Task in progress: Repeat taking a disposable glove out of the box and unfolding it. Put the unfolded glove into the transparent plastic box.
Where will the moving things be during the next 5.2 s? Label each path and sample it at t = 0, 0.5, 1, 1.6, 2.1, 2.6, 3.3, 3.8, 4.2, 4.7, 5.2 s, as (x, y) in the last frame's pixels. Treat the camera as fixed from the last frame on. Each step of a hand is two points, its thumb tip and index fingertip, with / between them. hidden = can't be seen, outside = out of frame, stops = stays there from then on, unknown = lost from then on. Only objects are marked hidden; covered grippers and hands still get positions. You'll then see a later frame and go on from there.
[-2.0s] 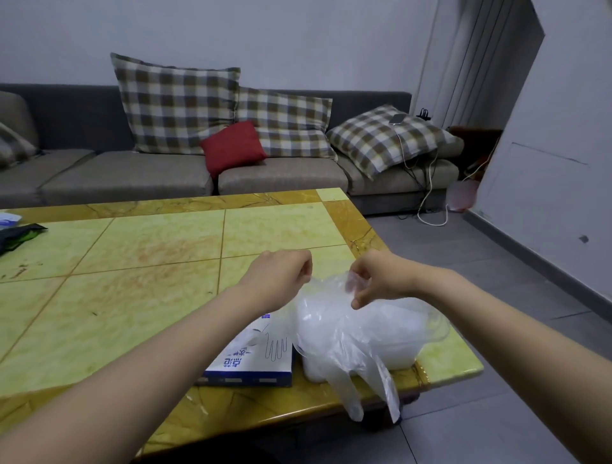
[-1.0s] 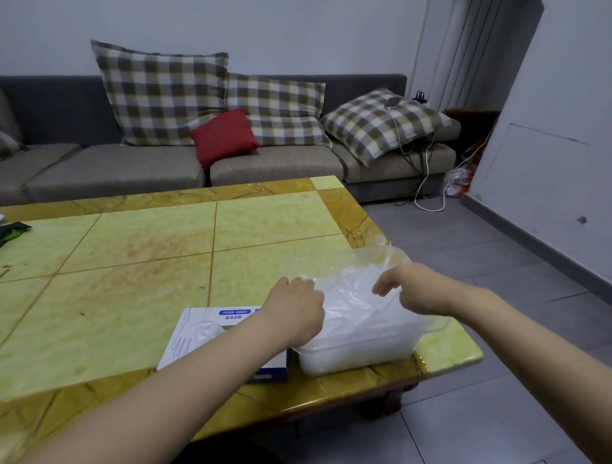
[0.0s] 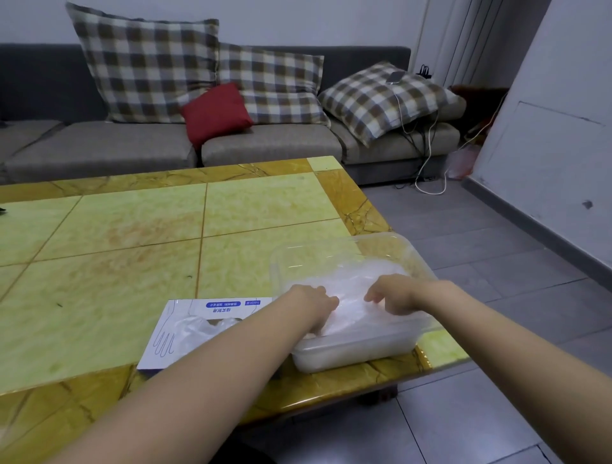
white and blue cardboard glove box: (209, 333) (209, 333) (208, 349) (206, 354) (211, 352) (201, 358) (198, 358) (202, 357) (212, 343) (217, 342) (206, 348)
clear disposable glove: (352, 301) (363, 293) hidden hidden hidden hidden hidden hidden hidden hidden hidden
clear disposable glove: hidden hidden (200, 343) (197, 328) (209, 321) (198, 333) (199, 323) (218, 324) (217, 309) (220, 317) (211, 275)
left hand: (317, 322)/(331, 298) (226, 281)/(234, 263) (208, 321)/(212, 328) (207, 322)/(200, 322) (210, 316)/(205, 327) (207, 311)/(211, 311) (209, 288)/(206, 294) (229, 320)/(228, 310) (226, 332)/(230, 308) (240, 355)/(240, 313) (229, 365)/(229, 323)
right hand: (390, 298)/(365, 294) (252, 284)/(237, 269) (233, 335)/(230, 323) (238, 313)/(234, 328) (252, 286)/(241, 281) (244, 327)/(220, 322) (224, 289)/(233, 294) (247, 278)/(241, 293) (254, 264)/(256, 277) (239, 282)/(257, 285) (266, 243)/(259, 239)

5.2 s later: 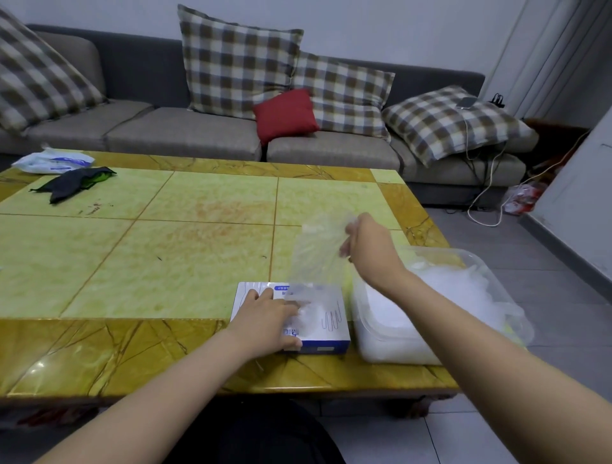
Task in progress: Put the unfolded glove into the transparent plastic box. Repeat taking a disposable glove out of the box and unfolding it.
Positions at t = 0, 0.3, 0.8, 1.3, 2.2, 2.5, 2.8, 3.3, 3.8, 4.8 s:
clear disposable glove: (318, 254) (352, 254) (391, 240) (438, 219) (430, 299) (420, 307) (422, 305) (452, 294) hidden hidden
clear disposable glove: hidden hidden hidden hidden hidden hidden hidden hidden (298, 302) (333, 258)
left hand: (306, 337)/(305, 302) (316, 286)/(318, 254) (381, 223)/(379, 227) (380, 205)/(383, 206) (395, 305)/(407, 281) (378, 324)/(390, 297) (389, 324)/(394, 296) (337, 242)/(341, 243) (290, 303)/(288, 306) (299, 271)/(292, 252)
right hand: (356, 237)/(349, 232) (385, 219)/(374, 225) (382, 258)/(388, 229) (488, 218)/(476, 214) (444, 307)/(419, 284) (434, 330)/(413, 295) (436, 312)/(420, 293) (351, 263)/(343, 241) (321, 288)/(314, 280) (370, 225)/(374, 238)

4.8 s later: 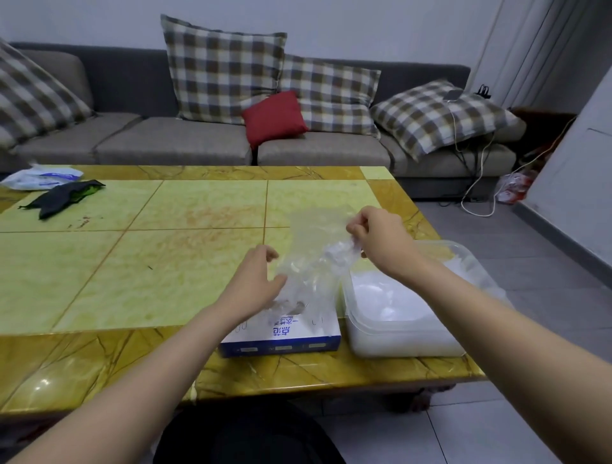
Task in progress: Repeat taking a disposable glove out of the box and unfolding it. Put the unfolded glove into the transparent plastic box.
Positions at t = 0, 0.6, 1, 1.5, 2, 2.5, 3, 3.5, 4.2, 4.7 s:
clear disposable glove: (318, 256) (316, 252) (327, 269) (341, 267) (361, 228) (391, 203) (415, 271) (418, 291) (408, 302) (433, 283)
left hand: (285, 271)/(278, 253) (312, 261)/(305, 266) (293, 327)/(289, 331) (332, 246)/(332, 208) (338, 203)/(344, 209) (342, 180)/(347, 182) (343, 255)/(363, 263) (396, 289)/(402, 280) (369, 322)/(390, 305) (302, 253)/(309, 245)
right hand: (352, 221)/(356, 233) (317, 240)/(332, 244) (340, 234)/(352, 241) (362, 233)/(356, 239) (359, 247)/(372, 217) (424, 204)/(416, 203) (469, 276)/(426, 276) (416, 297)/(404, 278) (421, 319)/(405, 292) (342, 244)/(331, 232)

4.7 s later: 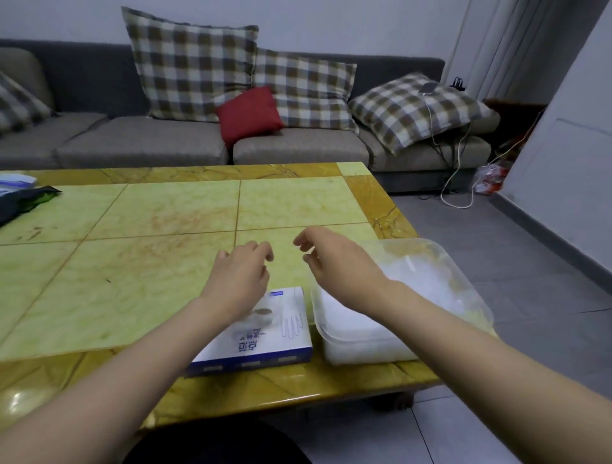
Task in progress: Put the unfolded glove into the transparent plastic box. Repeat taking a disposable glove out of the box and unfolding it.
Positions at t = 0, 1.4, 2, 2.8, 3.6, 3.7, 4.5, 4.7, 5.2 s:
clear disposable glove: hidden (286, 256) (323, 255) (351, 283) (391, 196) (405, 177) (380, 284) (387, 291) (380, 301)
left hand: (265, 259)/(273, 250) (262, 246)/(260, 227) (306, 226)/(314, 234) (347, 227)/(345, 229) (355, 186)/(354, 192) (355, 176)/(353, 186) (355, 250)/(365, 249) (365, 300)/(372, 276) (337, 324)/(357, 300)
right hand: (304, 250)/(293, 236) (322, 221)/(321, 227) (323, 247)/(320, 244) (345, 223)/(357, 214) (425, 185)/(424, 184) (444, 162)/(437, 161) (389, 260)/(382, 250) (403, 300)/(379, 279) (402, 317)/(382, 296)

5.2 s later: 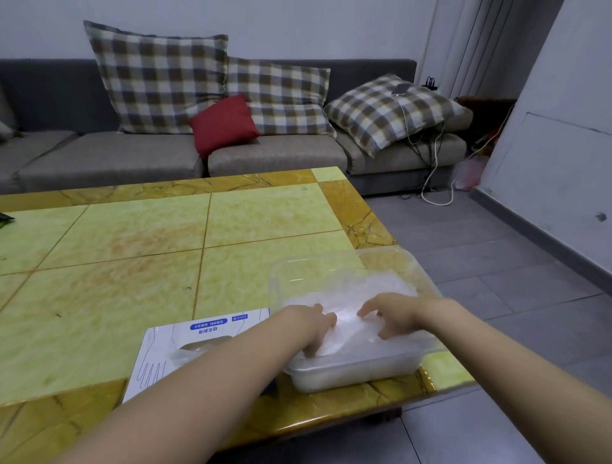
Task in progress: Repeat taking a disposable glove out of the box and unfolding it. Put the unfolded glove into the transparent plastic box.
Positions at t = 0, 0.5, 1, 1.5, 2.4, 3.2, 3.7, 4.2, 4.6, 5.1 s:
white and blue cardboard glove box: (197, 351) (197, 351) (202, 363) stops
clear disposable glove: (352, 318) (373, 305) hidden hidden hidden hidden hidden hidden hidden hidden
clear disposable glove: hidden hidden hidden (190, 348) (276, 270) (318, 254) (344, 294) (350, 312) (350, 325) (335, 326)
left hand: (309, 344)/(330, 316) (243, 288)/(248, 274) (206, 368)/(209, 356) (205, 376)/(201, 331) (250, 281)/(248, 277) (301, 196)/(300, 209) (286, 299)/(322, 307) (323, 344)/(340, 307) (304, 345)/(339, 315) (282, 263)/(295, 251)
right hand: (376, 332)/(356, 310) (269, 292)/(250, 272) (220, 358)/(215, 342) (236, 322)/(228, 315) (348, 245)/(338, 251) (339, 231)/(345, 230) (399, 298)/(364, 305) (366, 323)/(351, 293) (377, 330)/(352, 311) (310, 270)/(296, 259)

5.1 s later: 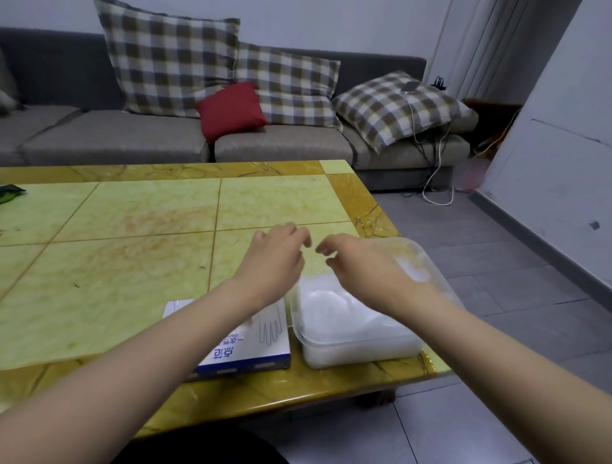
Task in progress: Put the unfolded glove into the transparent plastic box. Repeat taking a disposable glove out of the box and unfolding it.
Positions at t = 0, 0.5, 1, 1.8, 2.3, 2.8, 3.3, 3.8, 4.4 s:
white and blue cardboard glove box: (229, 338) (216, 336) (213, 338) (215, 338) (215, 341) (214, 338) (218, 338) (232, 338) (231, 345)
clear disposable glove: hidden hidden (211, 328) (208, 332) (225, 316) (226, 312) (230, 307) (246, 307) (251, 291)
left hand: (302, 246)/(313, 235) (213, 356)/(216, 310) (213, 356)/(216, 305) (212, 358)/(217, 309) (213, 356)/(216, 308) (210, 311)/(205, 318) (217, 316)/(212, 302) (225, 328)/(229, 337) (240, 289)/(232, 264)
right hand: (328, 253)/(315, 243) (206, 339)/(216, 346) (228, 329)/(228, 335) (232, 326)/(227, 336) (248, 305)/(243, 286) (242, 287)/(240, 293) (240, 277)/(242, 281) (266, 264)/(266, 278) (269, 257)/(275, 267)

